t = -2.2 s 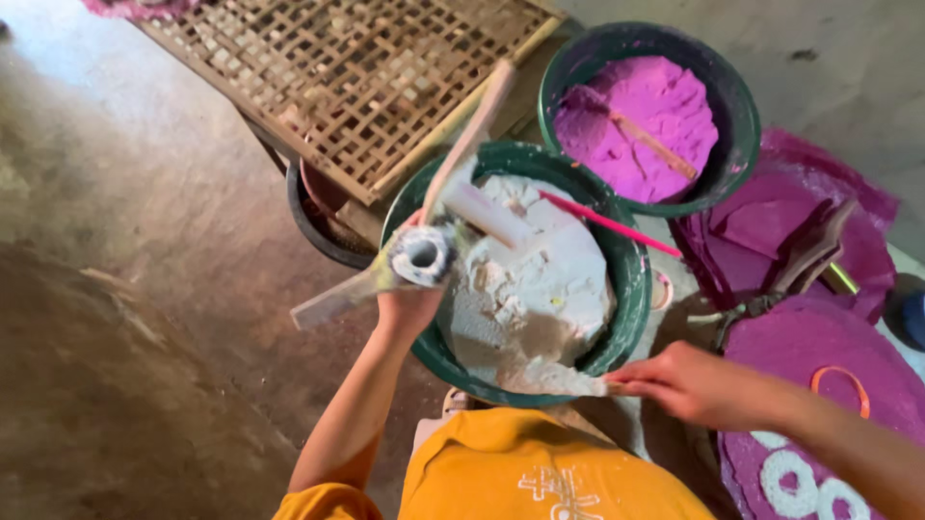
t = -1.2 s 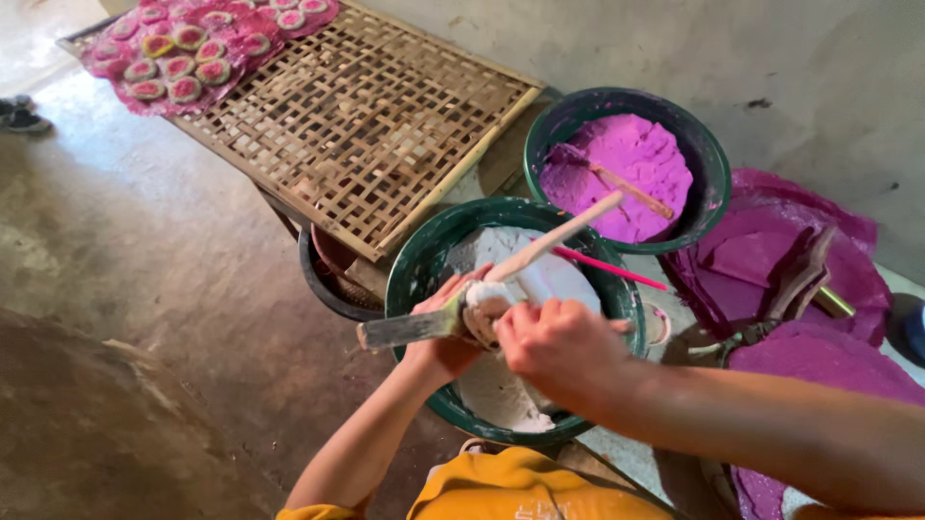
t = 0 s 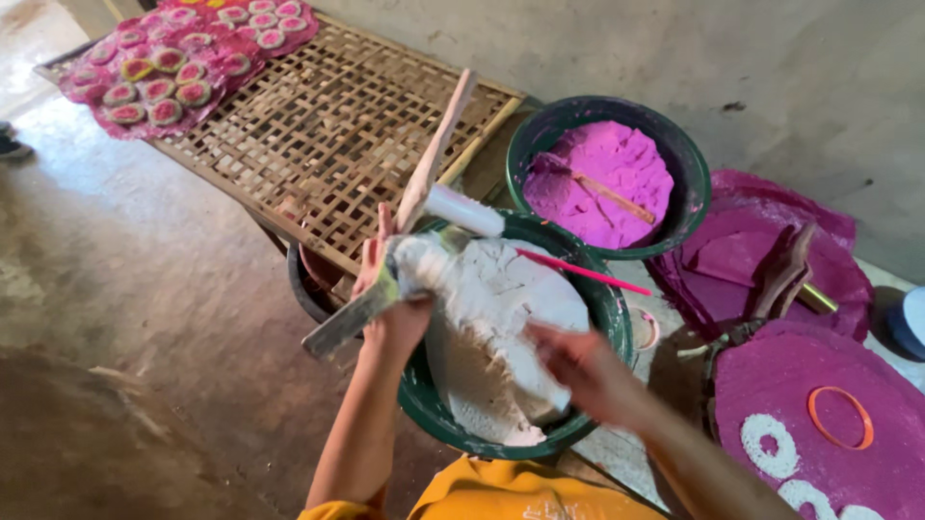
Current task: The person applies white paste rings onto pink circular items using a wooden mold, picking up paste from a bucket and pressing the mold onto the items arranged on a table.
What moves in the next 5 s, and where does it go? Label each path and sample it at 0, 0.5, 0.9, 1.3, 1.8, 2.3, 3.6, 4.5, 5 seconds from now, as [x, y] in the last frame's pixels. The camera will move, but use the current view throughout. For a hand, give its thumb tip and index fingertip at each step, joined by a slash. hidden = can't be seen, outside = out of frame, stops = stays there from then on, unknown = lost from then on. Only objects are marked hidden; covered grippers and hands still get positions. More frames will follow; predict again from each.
wooden press mold with brass barrel: [402, 274] [382, 234] [592, 414] outside outside outside outside [783, 407] [768, 399]
wooden plunger with white piston: [422, 191] [404, 169] [746, 385] outside outside outside outside [830, 394] [806, 389]
wooden spatula with white paste: [499, 321] [490, 383] [479, 392] stops
orange plastic ring: [840, 417] [840, 417] [840, 417] [840, 417] [840, 417] [687, 321] [632, 301] stops
white plastic ring: [642, 328] [642, 328] [642, 328] [642, 328] [642, 328] [642, 328] [753, 402] stops
round pink mesh tray: [821, 426] [821, 426] [821, 426] [821, 426] [821, 426] [821, 426] [880, 430] [812, 446] [812, 446]
left hand: [436, 280]/[387, 217] [413, 247]/[409, 224] [614, 454]/[647, 416] outside outside [665, 322]/[653, 314] [716, 426]/[732, 410] [714, 298]/[734, 296] [694, 301]/[710, 308]
right hand: [538, 354]/[520, 323] [535, 410]/[509, 371] [830, 379]/[748, 280] outside outside outside outside [890, 426]/[864, 506] [857, 418]/[864, 482]

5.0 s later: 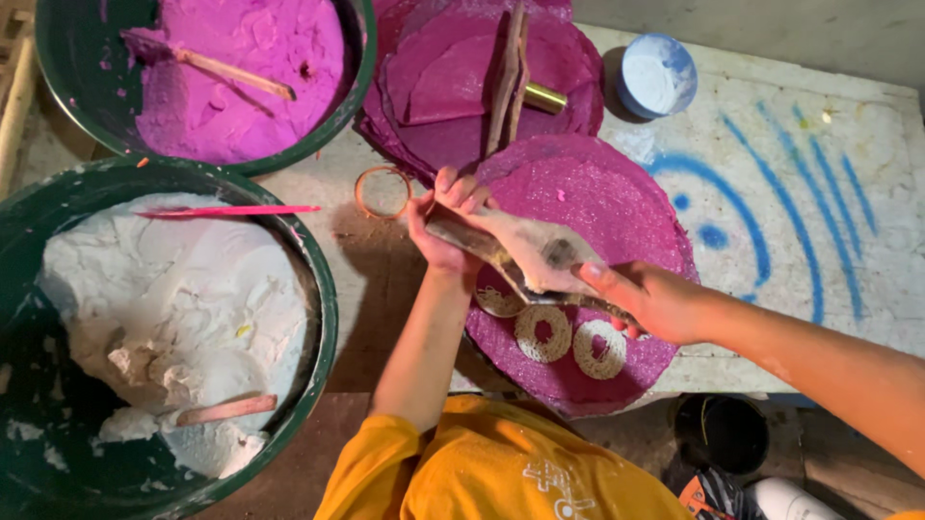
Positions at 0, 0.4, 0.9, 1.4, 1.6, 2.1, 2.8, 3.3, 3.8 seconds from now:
wooden press mold with brass barrel: [517, 277] [494, 276] [636, 254] [689, 255] [648, 254] [533, 228] [520, 220] [647, 201] [762, 286]
wooden plunger with white piston: [546, 251] [523, 254] [688, 249] [751, 263] [698, 260] [565, 205] [544, 199] [690, 193] [808, 300]
white plastic ring: [499, 292] [499, 292] [507, 288] [531, 234] [532, 232] [530, 240] [530, 240] [527, 237] [591, 269]
left hand: [421, 194]/[440, 195] [397, 177]/[421, 184] [512, 329]/[496, 239] [533, 264]/[519, 179] [552, 226]/[521, 167] [425, 120]/[471, 139] [425, 110]/[453, 136] [543, 256]/[518, 177] [586, 309]/[591, 215]
right hand: [588, 267]/[610, 313] [563, 272]/[569, 314] [739, 284]/[663, 315] [795, 309]/[680, 315] [745, 299]/[659, 317] [604, 216]/[613, 272] [577, 210]/[578, 241] [738, 224]/[685, 262] [830, 353]/[722, 337]

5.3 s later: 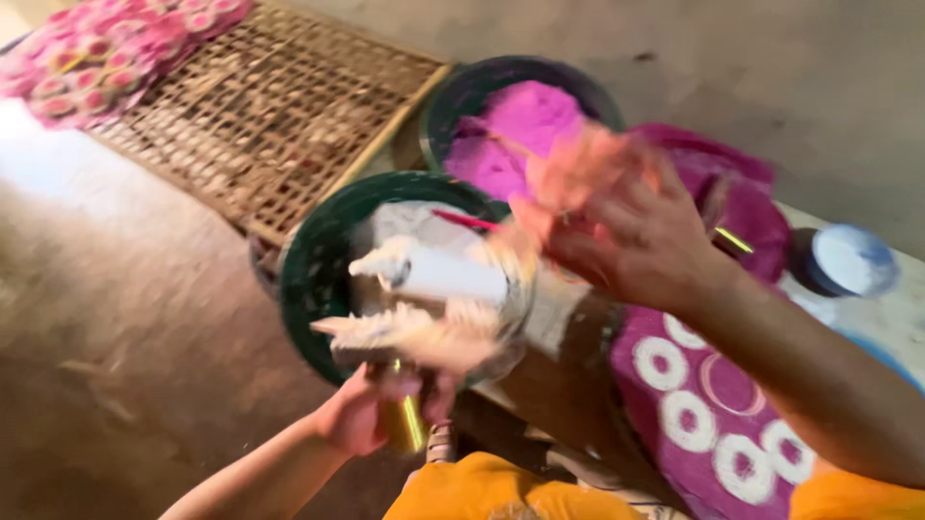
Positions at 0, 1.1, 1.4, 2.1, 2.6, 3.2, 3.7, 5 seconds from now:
wooden press mold with brass barrel: [402, 361] [291, 262] [304, 255] [358, 273] [350, 265] [343, 256] [315, 231] [485, 348]
wooden plunger with white piston: [491, 286] [297, 197] [323, 188] [400, 216] [395, 202] [382, 204] [344, 144] [639, 325]
wooden spatula with white paste: hidden [430, 339] [482, 309] [455, 270] [437, 266] [422, 252] [396, 198] hidden
left hand: [398, 385]/[444, 357] [326, 259]/[302, 239] [333, 246]/[315, 225] [391, 276]/[373, 221] [376, 261]/[352, 197] [379, 261]/[362, 205] [332, 213]/[314, 177] [520, 392]/[540, 346]
right hand: [561, 247]/[543, 226] [463, 336]/[433, 331] [503, 313]/[476, 295] [489, 280]/[470, 257] [456, 277]/[444, 260] [436, 245]/[422, 227] [422, 243]/[398, 205] [634, 356]/[689, 241]

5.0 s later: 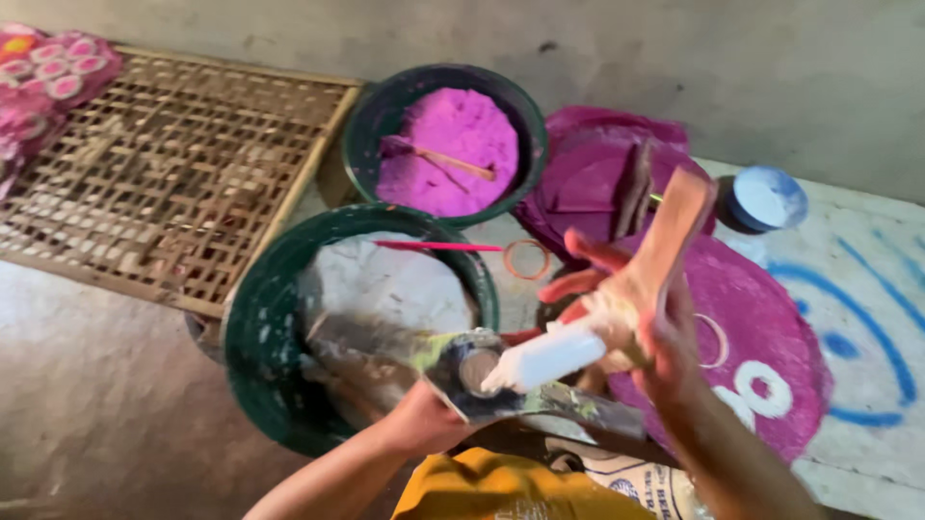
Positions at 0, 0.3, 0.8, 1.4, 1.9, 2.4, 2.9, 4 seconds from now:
wooden press mold with brass barrel: [474, 373] [584, 444] [755, 334] [768, 329] [718, 305] [668, 300] [687, 298] [803, 296]
wooden plunger with white piston: [614, 318] [696, 466] [855, 369] [853, 349] [791, 293] [707, 286] [722, 286] [877, 313]
white plastic ring: [704, 342] [704, 342] [696, 340] [688, 337] [665, 327] stops
left hand: [520, 407]/[525, 356] [600, 437]/[603, 397] [717, 352]/[729, 320] [704, 355]/[702, 302] [670, 237]/[682, 230] [599, 224]/[614, 226] [621, 221]/[635, 226] [661, 346]/[668, 322]
right hand: [618, 349]/[637, 229] [705, 493]/[716, 461] [897, 467]/[801, 399] [892, 422]/[792, 379] [849, 326]/[790, 377] [748, 306]/[749, 366] [761, 306]/[768, 358] [916, 352]/[813, 344]

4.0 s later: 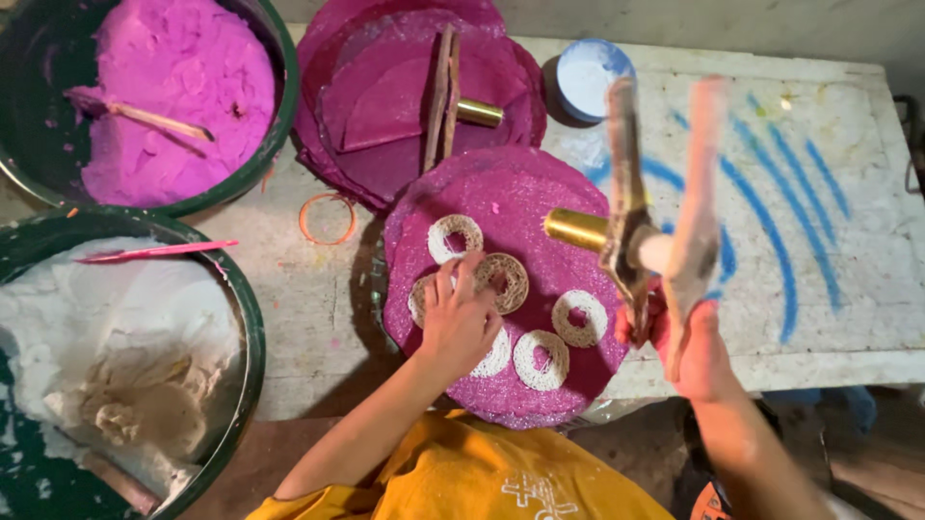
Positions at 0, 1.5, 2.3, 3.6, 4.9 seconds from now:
wooden press mold with brass barrel: [622, 243] [597, 300] [570, 248] [757, 285] [516, 229]
wooden plunger with white piston: [691, 257] [651, 284] [597, 228] [813, 301] [533, 201]
white plastic ring: [499, 283] [555, 271] [555, 271] [530, 219] [509, 232]
left hand: [489, 312]/[496, 280] [521, 161]/[593, 165] [493, 147]/[511, 158] [527, 259]/[523, 168] [408, 144]/[447, 162]
right hand: [719, 310]/[634, 292] [680, 310]/[642, 346] [629, 245]/[640, 291] [830, 346]/[732, 344] [567, 212]/[589, 254]

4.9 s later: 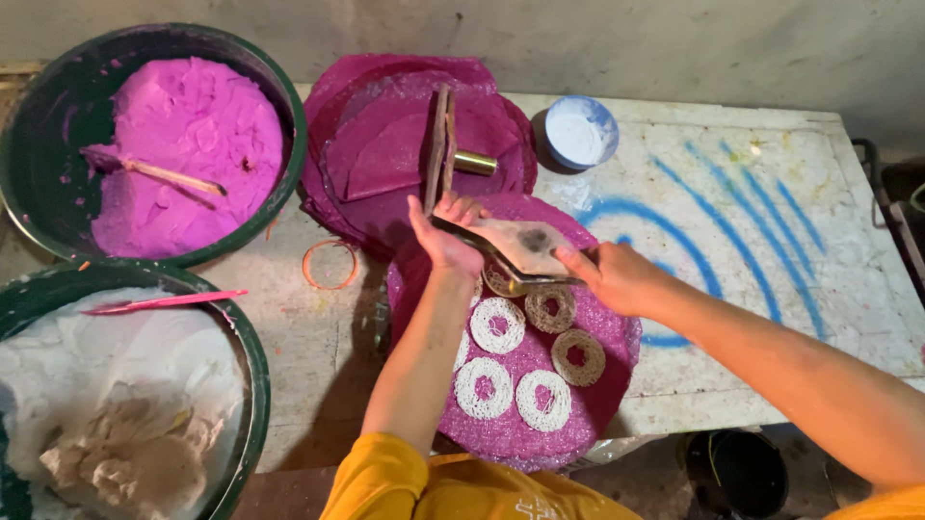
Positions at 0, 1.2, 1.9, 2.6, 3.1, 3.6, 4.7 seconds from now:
wooden press mold with brass barrel: [513, 270] [659, 249] [752, 352] [525, 480] outside outside outside
wooden plunger with white piston: [528, 243] [692, 243] [789, 349] outside outside outside outside
wooden spatula with white paste: hidden hidden hidden outside outside [145, 500] [137, 452]
white plastic ring: [507, 273] [516, 271] [573, 263] [562, 248] stops
left hand: [409, 196]/[446, 211] [523, 303]/[508, 226] [580, 294]/[583, 208] [484, 486]/[500, 469] outside outside outside
right hand: [560, 252]/[583, 290] [722, 285]/[674, 316] [790, 405]/[723, 399] outside/[626, 509] [381, 463]/[363, 447] [130, 513]/[142, 484] [175, 439]/[176, 428]

